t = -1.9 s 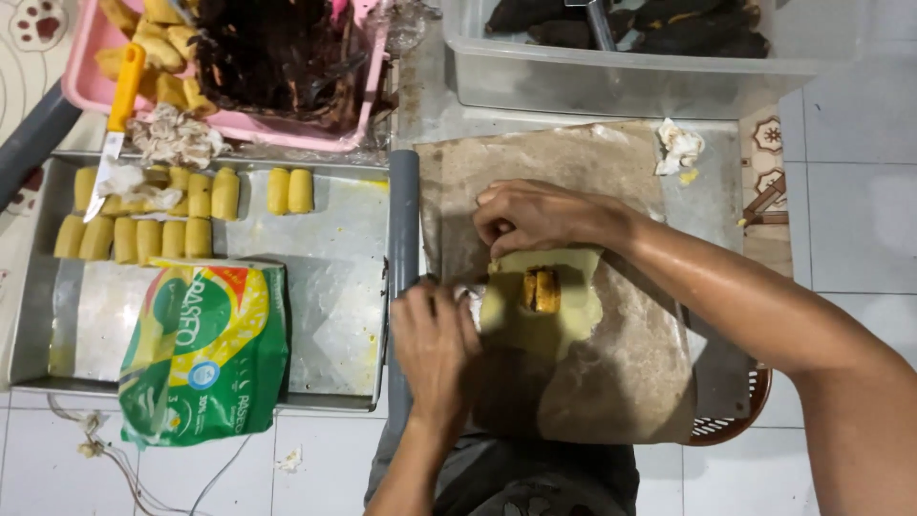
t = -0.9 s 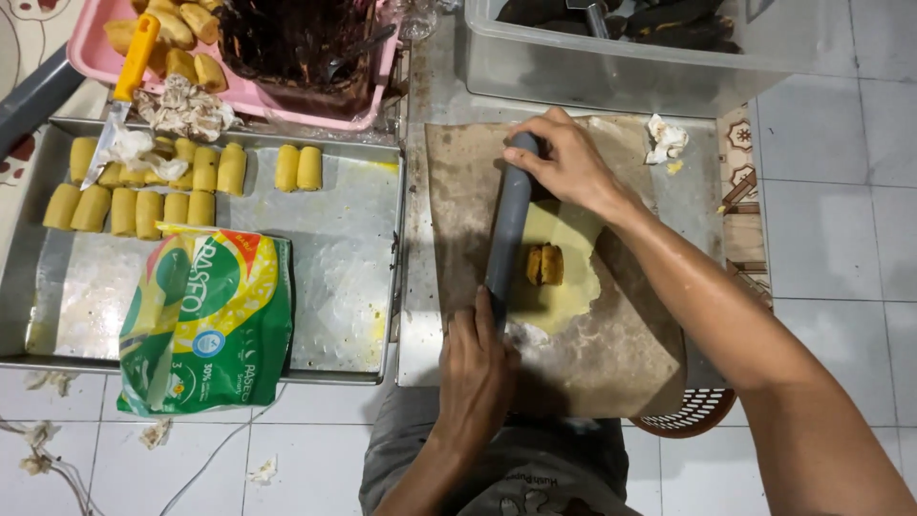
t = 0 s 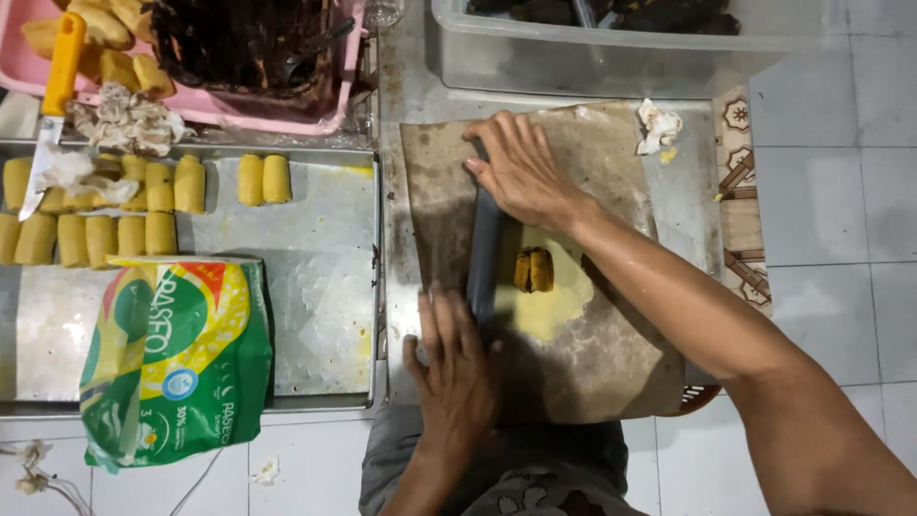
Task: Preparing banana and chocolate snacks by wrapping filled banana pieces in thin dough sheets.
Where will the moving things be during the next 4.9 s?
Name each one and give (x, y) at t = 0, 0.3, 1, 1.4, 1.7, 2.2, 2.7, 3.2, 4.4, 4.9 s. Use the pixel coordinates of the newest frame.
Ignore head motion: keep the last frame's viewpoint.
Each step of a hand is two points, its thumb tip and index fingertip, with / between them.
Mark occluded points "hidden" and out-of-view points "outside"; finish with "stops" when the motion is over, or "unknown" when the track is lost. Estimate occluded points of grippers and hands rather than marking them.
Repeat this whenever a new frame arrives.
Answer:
gray pipe rolling pin: (484, 244) (461, 261) (499, 261) (495, 258) (482, 251) (451, 259) (491, 266) (497, 258) (454, 277) (481, 282)
left hand: (497, 341)/(456, 295) (465, 344)/(430, 304) (503, 363)/(474, 309) (509, 359)/(469, 311) (497, 354)/(452, 300) (446, 369)/(430, 310) (473, 378)/(462, 322) (518, 366)/(489, 316) (466, 368)/(429, 346) (486, 379)/(462, 378)
right hand: (471, 164)/(469, 143) (430, 150)/(439, 137) (489, 147)/(490, 136) (475, 155)/(463, 132) (451, 151)/(437, 112) (393, 138)/(399, 107) (458, 161)/(452, 138) (465, 176)/(443, 136) (391, 150)/(390, 93) (441, 148)/(435, 113)

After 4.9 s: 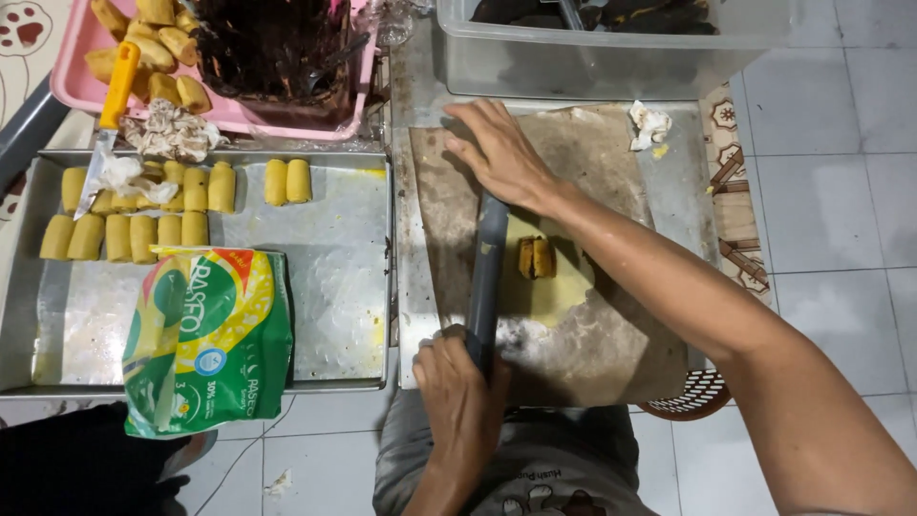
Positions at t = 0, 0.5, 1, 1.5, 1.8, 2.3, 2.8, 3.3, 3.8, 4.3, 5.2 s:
gray pipe rolling pin: (487, 258) (494, 250) (470, 255) (547, 249) (582, 240) (568, 241) (570, 245) (580, 247) (599, 246) (577, 254) (590, 244)
left hand: (494, 357)/(471, 356) (512, 358)/(471, 311) (471, 351)/(441, 321) (553, 366)/(526, 315) (587, 379)/(584, 312) (589, 361)/(572, 301) (592, 360)/(574, 301) (610, 365)/(593, 299) (623, 365)/(627, 294) (603, 367)/(598, 299) (615, 341)/(613, 292)
right hand: (449, 143)/(444, 113) (458, 161)/(443, 127) (408, 146)/(399, 98) (514, 127)/(509, 79) (552, 147)/(541, 118) (518, 160)/(510, 127) (527, 154)/(506, 114) (546, 153)/(529, 115) (571, 161)/(568, 130) (571, 164)/(572, 164) (559, 163)/(553, 126)

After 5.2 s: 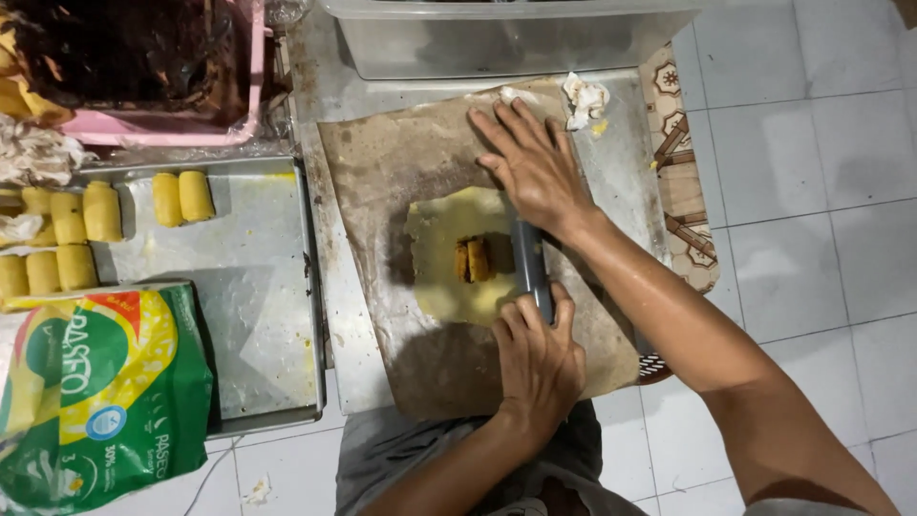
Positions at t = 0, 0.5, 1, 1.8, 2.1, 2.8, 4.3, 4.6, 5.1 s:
gray pipe rolling pin: (526, 241) (542, 243) (507, 247) (527, 246) (541, 237) (333, 218) (346, 248) stops
left hand: (559, 341)/(553, 290) (559, 361)/(563, 301) (541, 352)/(532, 290) (564, 347)/(550, 288) (574, 339)/(570, 286) (390, 320)/(355, 260) (423, 284)/(407, 235) (431, 262)/(413, 236) (430, 270)/(425, 247)
right hand: (484, 154)/(475, 111) (539, 139)/(526, 134) (464, 151)/(461, 123) (486, 163)/(478, 113) (517, 156)/(520, 116) (432, 174)/(405, 161) (422, 229)/(410, 230) (424, 225)/(405, 225) (436, 225)/(433, 227)

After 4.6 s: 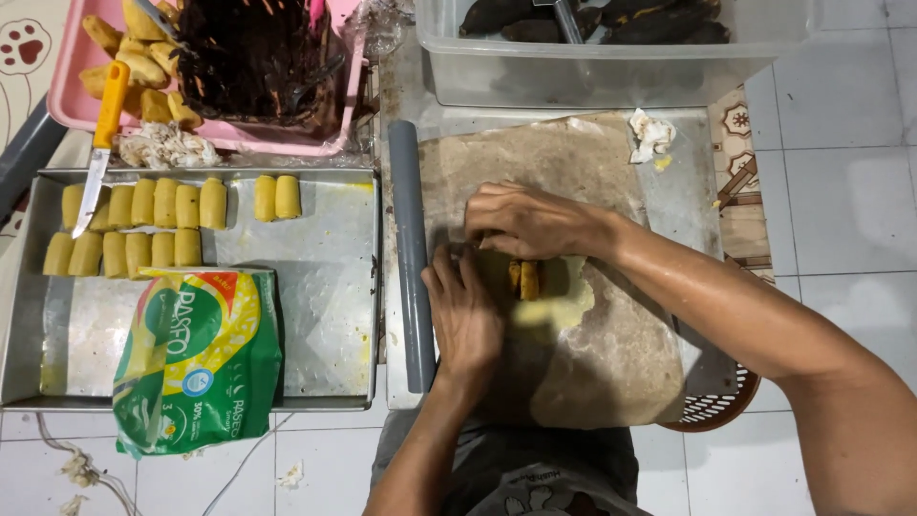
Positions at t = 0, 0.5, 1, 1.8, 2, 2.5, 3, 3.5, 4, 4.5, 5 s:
yellow dough sheet with banana filling: (533, 285) (534, 285) (538, 288) (542, 283) (542, 280) (546, 283) (552, 279) (555, 279) (557, 281) (556, 271) (551, 280)
left hand: (486, 278)/(472, 251) (484, 285)/(482, 263) (492, 278)/(488, 263) (510, 281)/(504, 276) (549, 293)/(501, 273) (543, 292)/(503, 273) (530, 283)/(515, 261) (540, 290)/(530, 270) (527, 299)/(533, 272) (525, 313)/(524, 259) (523, 260)/(535, 225)
right hand: (482, 242)/(465, 241) (493, 244)/(491, 245) (511, 239)/(485, 253) (529, 231)/(497, 257) (529, 241)/(500, 258) (552, 270)/(517, 256) (560, 253)/(528, 254) (545, 239)/(531, 251) (550, 239)/(520, 240) (585, 233)/(580, 200) (602, 251)/(599, 223)

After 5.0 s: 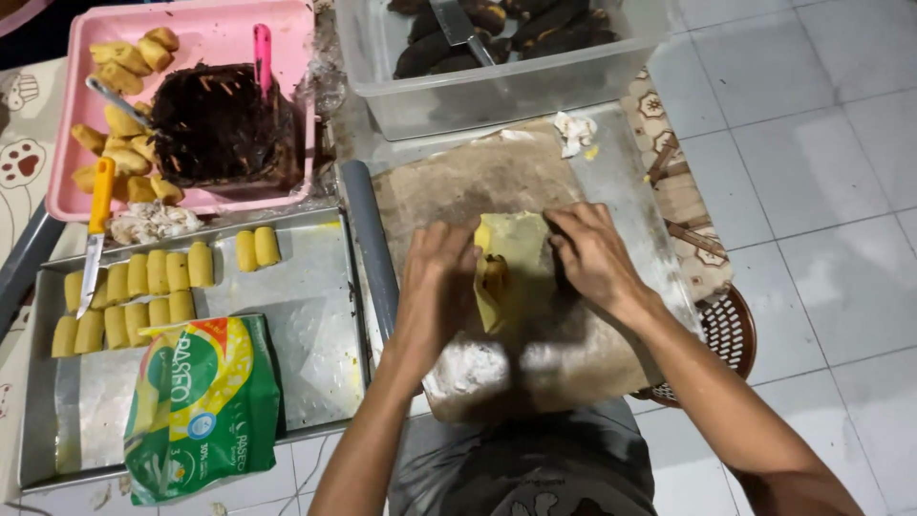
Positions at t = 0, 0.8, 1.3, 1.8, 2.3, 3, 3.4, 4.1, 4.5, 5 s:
left hand: (477, 257)/(482, 226) (483, 307)/(490, 275) (505, 231)/(519, 209) (524, 232)/(530, 230) (516, 246)/(529, 236) (525, 249)/(535, 251) (528, 250)/(537, 250) (521, 253)/(526, 259) (520, 250)/(529, 253) (473, 288)/(542, 254)
right hand: (553, 241)/(546, 218) (536, 242)/(542, 232) (535, 234)/(536, 226) (532, 230)/(532, 210) (528, 254)/(532, 247) (532, 285)/(543, 261) (544, 289)/(549, 280) (537, 293)/(544, 284) (542, 292)/(543, 283) (527, 291)/(527, 277)

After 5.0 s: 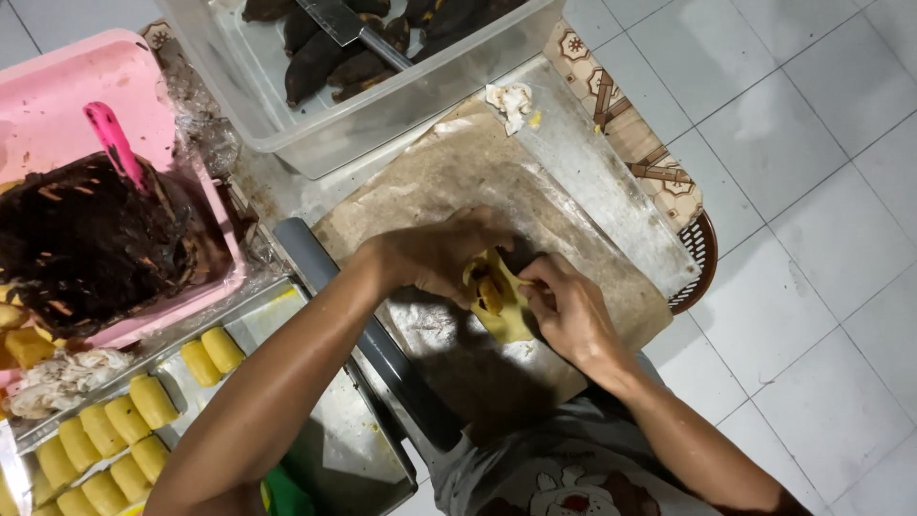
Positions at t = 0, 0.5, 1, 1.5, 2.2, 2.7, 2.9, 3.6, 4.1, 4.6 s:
left hand: (472, 315)/(528, 252) (477, 309)/(508, 269) (474, 303)/(486, 259) (475, 304)/(463, 274) (460, 291)/(461, 277) (469, 319)/(462, 308) (483, 320)/(474, 308) (491, 333)/(463, 294) (508, 341)/(451, 304) (402, 373)/(359, 353)
right hand: (523, 292)/(518, 277) (513, 298)/(505, 291) (499, 315)/(493, 310) (503, 327)/(489, 323) (520, 345)/(502, 333) (525, 307)/(518, 294) (514, 305)/(509, 295) (507, 308)/(496, 286) (529, 307)/(504, 276) (521, 277)/(505, 253)

